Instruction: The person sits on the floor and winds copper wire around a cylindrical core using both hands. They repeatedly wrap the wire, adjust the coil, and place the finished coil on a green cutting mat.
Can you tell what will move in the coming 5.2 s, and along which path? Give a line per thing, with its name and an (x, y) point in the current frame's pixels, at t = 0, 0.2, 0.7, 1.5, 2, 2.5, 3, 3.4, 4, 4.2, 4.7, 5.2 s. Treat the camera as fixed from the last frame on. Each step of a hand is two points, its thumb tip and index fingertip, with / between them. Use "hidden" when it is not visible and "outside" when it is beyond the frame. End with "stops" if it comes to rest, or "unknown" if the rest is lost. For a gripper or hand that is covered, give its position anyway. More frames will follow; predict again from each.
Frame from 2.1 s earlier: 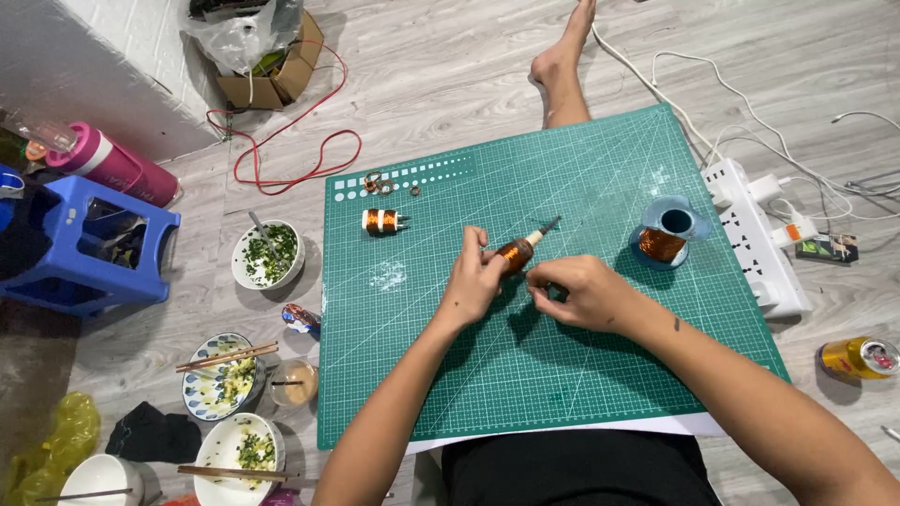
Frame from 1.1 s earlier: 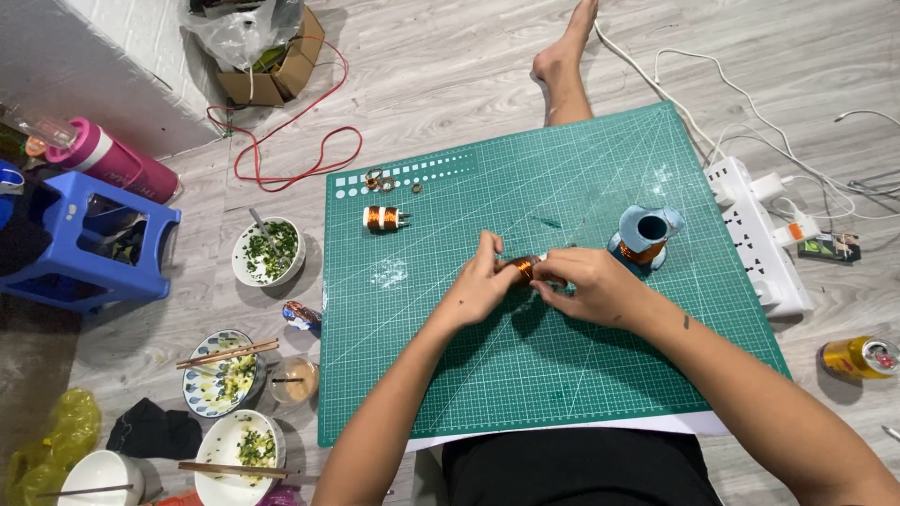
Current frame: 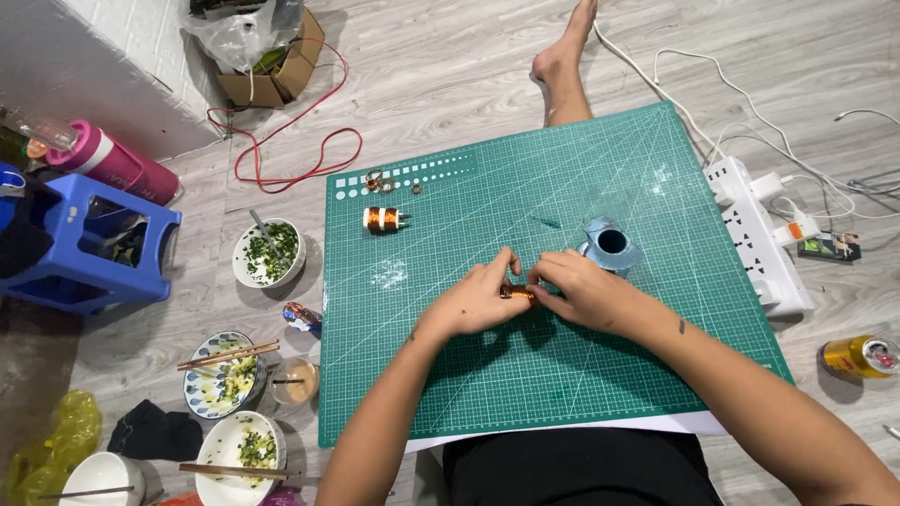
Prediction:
copper-wound cylindrical core with metal tip: (516, 292) (515, 286) (520, 276) (518, 260) (521, 247) (515, 241) (509, 233) (492, 232) (452, 173) (415, 133) (147, 57) (364, 197)
blue spool of copper wire: (609, 247) (609, 247) (609, 247) (609, 247) (609, 247) (609, 247) (609, 247) (609, 247) (613, 286) (622, 301) (656, 256) hidden
left hand: (526, 301)/(515, 277) (523, 297)/(513, 270) (517, 277)/(511, 266) (529, 285)/(531, 243) (539, 271)/(533, 243) (534, 255)/(533, 249) (522, 246)/(521, 229) (513, 244)/(502, 222) (474, 180)/(455, 162) (444, 142)/(418, 122) (181, 71)/(144, 54) (390, 217)/(373, 171)
right hand: (536, 294)/(545, 290) (531, 292)/(537, 286) (530, 294)/(531, 271) (534, 275)/(541, 251) (541, 265)/(541, 246) (545, 270)/(537, 239) (549, 274)/(533, 236) (587, 233)/(572, 218) (556, 304)/(565, 237) (570, 320)/(580, 250) (609, 268)/(632, 185) (585, 219)/(597, 157)

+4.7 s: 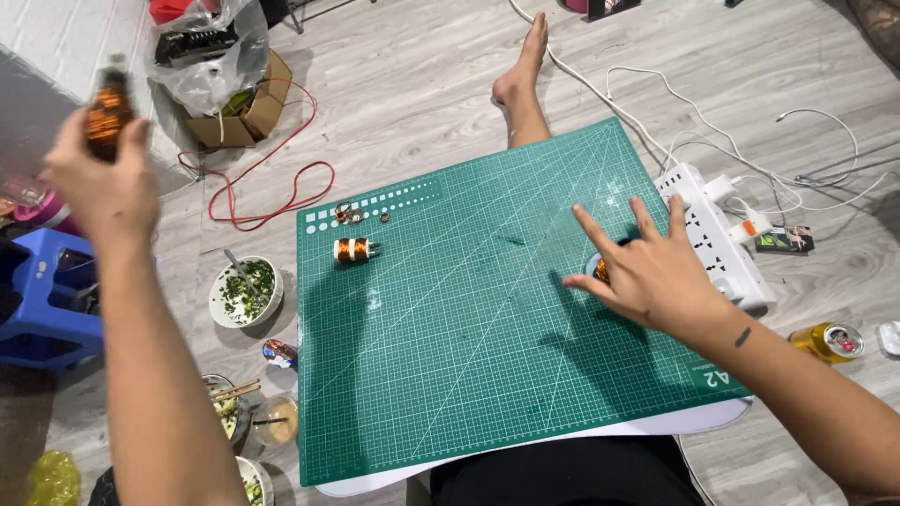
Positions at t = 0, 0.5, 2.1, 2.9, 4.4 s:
copper-wound cylindrical core with metal tip: (107, 115) (325, 232) (443, 263) (439, 261) (460, 285)
blue spool of copper wire: (603, 267) hidden (603, 209) stops
left hand: (142, 126)/(105, 113) (352, 250)/(332, 208) (456, 276)/(441, 256) (452, 274)/(439, 259) (461, 310)/(457, 276)
right hand: (566, 281)/(581, 201) (538, 237)/(544, 178) (839, 78)/outside (823, 59)/(786, 1) (491, 279)/(476, 288)

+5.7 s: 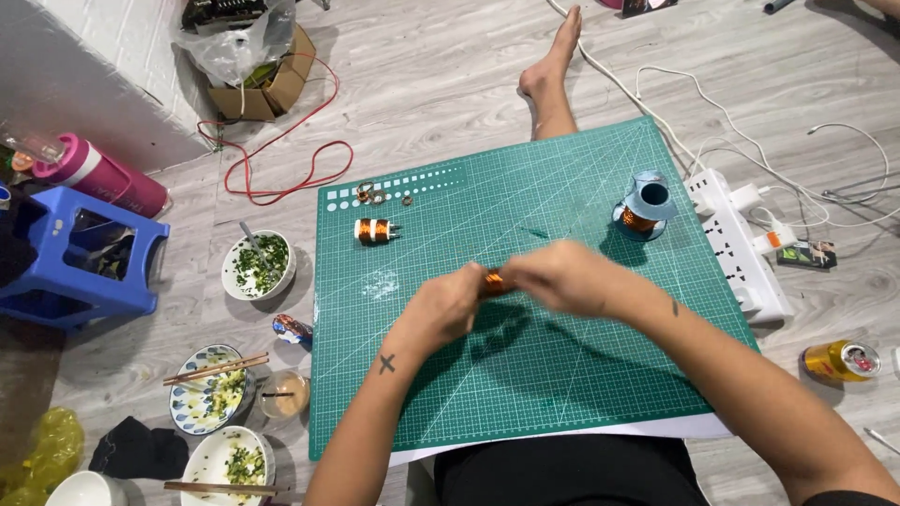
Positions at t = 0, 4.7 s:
copper-wound cylindrical core with metal tip: (494, 281) (481, 226)
left hand: (476, 291)/(476, 276) (490, 249)/(482, 219)
right hand: (519, 276)/(501, 276) outside

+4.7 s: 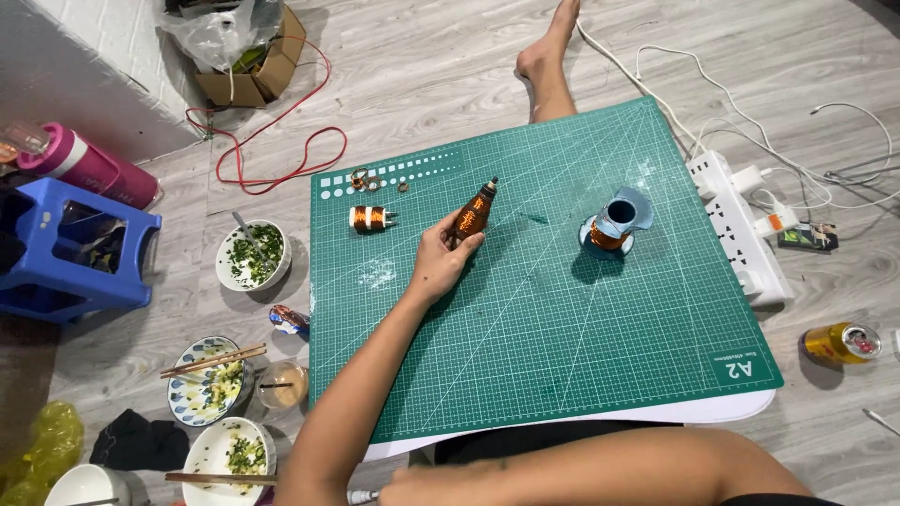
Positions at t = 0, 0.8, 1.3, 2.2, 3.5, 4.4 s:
copper-wound cylindrical core with metal tip: (472, 215) (386, 153) (144, 128) (479, 229) (524, 269) (535, 283)
blue spool of copper wire: (615, 225) (595, 249) (610, 239) (670, 219) stops
left hand: (482, 238)/(473, 208) (403, 173)/(394, 160) (173, 158)/(157, 138) (489, 252)/(475, 216) (507, 264)/(517, 241) (508, 277)/(526, 255)
right hand: outside (562, 264)/(570, 190) (582, 267)/(587, 176) (513, 260)/(524, 262) (539, 238)/(527, 234) (540, 229)/(536, 239)

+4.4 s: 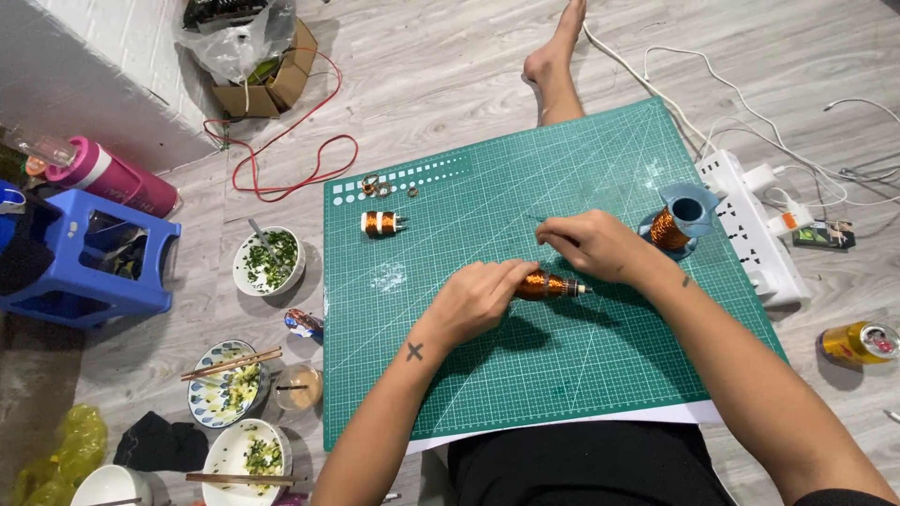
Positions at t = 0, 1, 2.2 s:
copper-wound cylindrical core with metal tip: (541, 285) (531, 284) (377, 196)
blue spool of copper wire: (676, 222) (676, 222) (602, 238)
left hand: (514, 279)/(532, 258) (507, 276)/(524, 256) (397, 209)/(390, 192)
right hand: (546, 231)/(542, 241) (542, 250)/(538, 253) (549, 262)/(571, 205)

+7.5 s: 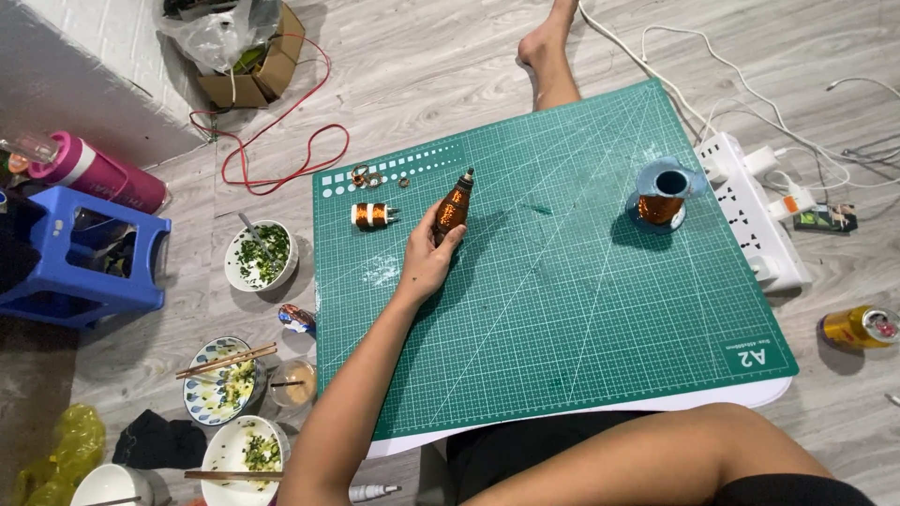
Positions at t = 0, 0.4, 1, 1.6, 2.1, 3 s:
copper-wound cylindrical core with metal tip: (451, 209) (449, 209) (459, 214) (471, 227) (515, 261) (485, 233)
left hand: (462, 228)/(451, 199) (462, 227)/(452, 197) (471, 237)/(462, 198) (468, 250)/(461, 215) (496, 262)/(493, 258) (467, 237)/(464, 236)

